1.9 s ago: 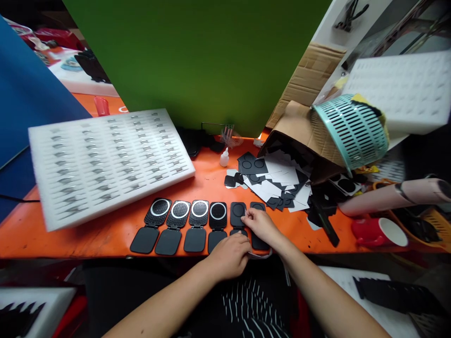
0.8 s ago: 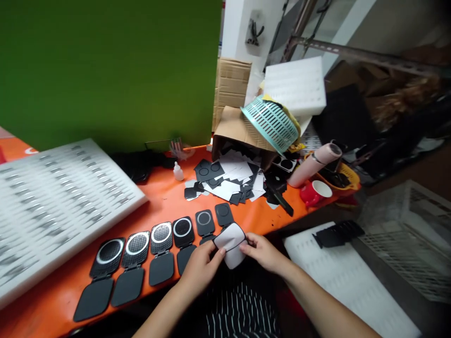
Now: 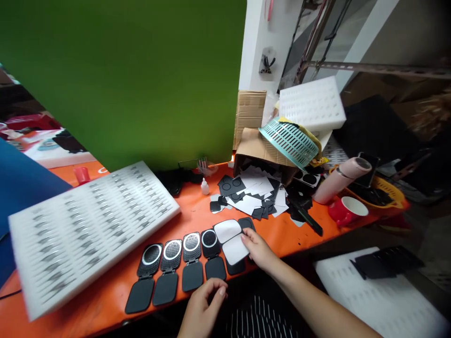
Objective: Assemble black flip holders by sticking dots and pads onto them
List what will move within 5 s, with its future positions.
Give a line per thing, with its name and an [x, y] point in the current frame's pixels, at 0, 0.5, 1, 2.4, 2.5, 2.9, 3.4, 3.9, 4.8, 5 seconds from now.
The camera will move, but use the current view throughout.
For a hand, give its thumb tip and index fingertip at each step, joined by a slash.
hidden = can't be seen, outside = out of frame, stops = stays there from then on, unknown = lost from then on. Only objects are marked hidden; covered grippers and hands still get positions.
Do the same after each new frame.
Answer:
white backing sheet with black border: [232, 240] [202, 207] [193, 211] stops
white backing sheet with black border: [232, 185] [232, 185] [230, 185] [219, 299] [218, 304] [216, 290] [228, 282] [228, 281] stops
black square pad with ring: hidden hidden hidden [215, 265] [220, 269] [218, 250] [210, 243] stops
left hand: [226, 287]/[228, 292] [212, 289]/[215, 294] [204, 274]/[208, 275] [206, 301]/[217, 279] [204, 306]/[218, 281] [205, 295]/[213, 275] [223, 287]/[229, 282] stops
right hand: [242, 235]/[239, 238] [214, 208]/[213, 203] [225, 190]/[228, 190] [228, 277]/[220, 269] [226, 272]/[223, 265] [224, 255]/[230, 254] [216, 246]/[221, 247] stops

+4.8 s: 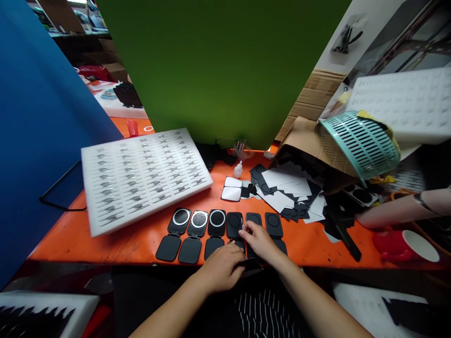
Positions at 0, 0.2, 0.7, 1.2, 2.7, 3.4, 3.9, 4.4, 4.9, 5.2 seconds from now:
white backing sheet with black border: [250, 264] [250, 263] [249, 265] [248, 266] [224, 183] stops
black square pad with ring: hidden hidden hidden hidden [290, 212] [224, 219] [216, 222] stops
left hand: [243, 267]/[248, 267] [243, 267]/[247, 267] [242, 267]/[247, 267] [243, 267]/[250, 266] [232, 202]/[226, 199] [216, 260]/[224, 251] [214, 256]/[222, 250] stops
right hand: [242, 231]/[244, 234] [242, 231]/[244, 234] [241, 230]/[243, 233] [243, 208]/[246, 208] [302, 231]/[302, 221] [230, 220]/[234, 210] [222, 223]/[224, 214] stops

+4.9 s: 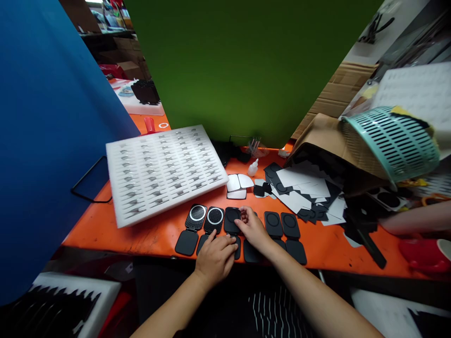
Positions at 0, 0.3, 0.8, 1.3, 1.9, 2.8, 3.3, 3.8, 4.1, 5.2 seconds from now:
white backing sheet with black border: hidden hidden hidden hidden [287, 195] [245, 271] [252, 263] [229, 239] [233, 228] [252, 189]
black square pad with ring: hidden hidden hidden hidden hidden hidden hidden [276, 210] [263, 214] [366, 214]
black square pad with ring: hidden hidden hidden hidden hidden hidden hidden [232, 253] [247, 229] outside
left hand: [234, 253]/[240, 248] [233, 253]/[240, 249] [234, 253]/[240, 248] [233, 251]/[240, 248] [248, 244]/[253, 239] [246, 265]/[252, 267] [243, 274]/[246, 271] [225, 242]/[231, 237] [242, 242]/[242, 235] [256, 185]/[254, 184]
right hand: [238, 221]/[238, 212] [238, 221]/[238, 211] [235, 220]/[235, 211] [271, 199]/[270, 195] [295, 199]/[291, 200] [255, 262]/[244, 262] [267, 247]/[259, 243] [275, 234]/[274, 222] [254, 251]/[262, 221] [381, 226]/[422, 222]

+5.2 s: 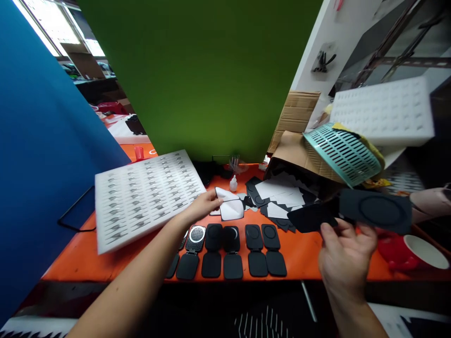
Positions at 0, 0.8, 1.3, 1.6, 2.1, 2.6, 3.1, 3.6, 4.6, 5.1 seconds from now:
black flip holder: [192, 252] [192, 252] [192, 252] [192, 252] [191, 260] [198, 260] [204, 277] [220, 277] stops
white backing sheet with black border: [230, 204] [215, 199] stops
black square pad with ring: [312, 218] [234, 262] [211, 234] [210, 230] [210, 224] [224, 215] [221, 233] [216, 254] stops
black square pad with ring: [376, 210] [260, 223] [177, 269] [174, 256] [158, 276] [144, 283] [168, 250] [182, 243] [187, 241] [188, 241]
left hand: [226, 201]/[227, 200] [223, 271]/[222, 277] [182, 282]/[178, 256] [189, 279]/[181, 254] [193, 283]/[177, 260] [191, 288]/[165, 262] [201, 285]/[184, 245] [218, 286]/[198, 240] [223, 284]/[202, 239] [224, 283]/[204, 239]
right hand: [321, 227]/[352, 220] [246, 255]/[256, 229] [212, 258]/[215, 232] [209, 256]/[211, 230] [203, 249]/[211, 225] [206, 242]/[223, 224] [223, 246]/[224, 238] [222, 257]/[223, 256] stops

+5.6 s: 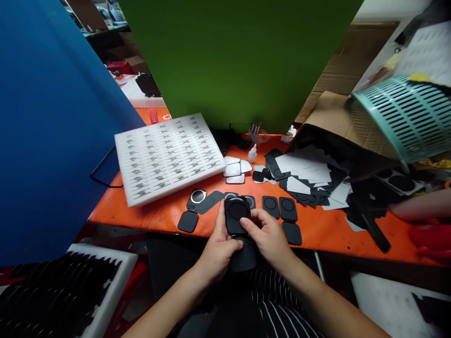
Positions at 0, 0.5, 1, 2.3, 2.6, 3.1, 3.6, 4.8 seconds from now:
black flip holder: [240, 237] [240, 237] [240, 236] [239, 240] [234, 240] [216, 249] [211, 213] [209, 218]
black square pad with ring: [237, 216] [238, 215] [238, 216] [239, 218] [237, 221] [218, 230] [213, 204] [213, 205]
black square pad with ring: [209, 202] [210, 200] [211, 200] [212, 202] [211, 201] [189, 213] [202, 189] [248, 203]
left hand: [246, 243]/[223, 203] [246, 244]/[223, 203] [246, 244]/[223, 203] [240, 241]/[227, 204] [237, 243]/[228, 207] [218, 231]/[202, 209] [212, 208]/[210, 194] [194, 218]/[195, 213]
right hand: [244, 220]/[244, 222] [244, 220]/[243, 221] [244, 219]/[242, 221] [243, 219]/[246, 225] [243, 221]/[254, 225] [232, 228]/[230, 230] [235, 230]/[232, 219] [253, 205]/[253, 204]

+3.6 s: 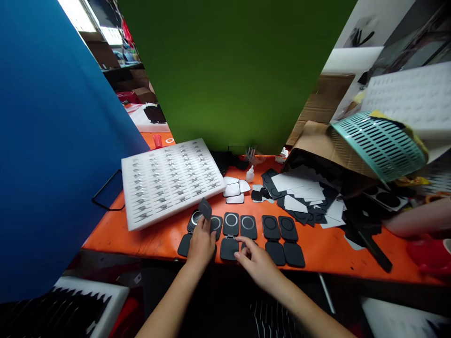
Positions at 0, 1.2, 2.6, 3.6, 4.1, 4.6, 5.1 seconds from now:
black flip holder: [190, 234] [188, 236] [239, 262] [240, 261] [242, 262] [241, 259] [244, 267]
black square pad with ring: [204, 210] [250, 223] [236, 240] [238, 241] [237, 241] [238, 239] [242, 246]
left hand: [215, 230]/[212, 215] [197, 241]/[198, 236] [243, 276]/[241, 247] [246, 277]/[243, 246] [246, 258]/[243, 240] [242, 252]/[241, 240] [248, 258]/[246, 254]
right hand: [239, 253]/[235, 241] [255, 225]/[254, 224] [245, 237]/[244, 238] [246, 238]/[244, 240] [246, 239]/[245, 240] [240, 240]/[247, 233] [246, 228]/[246, 233]

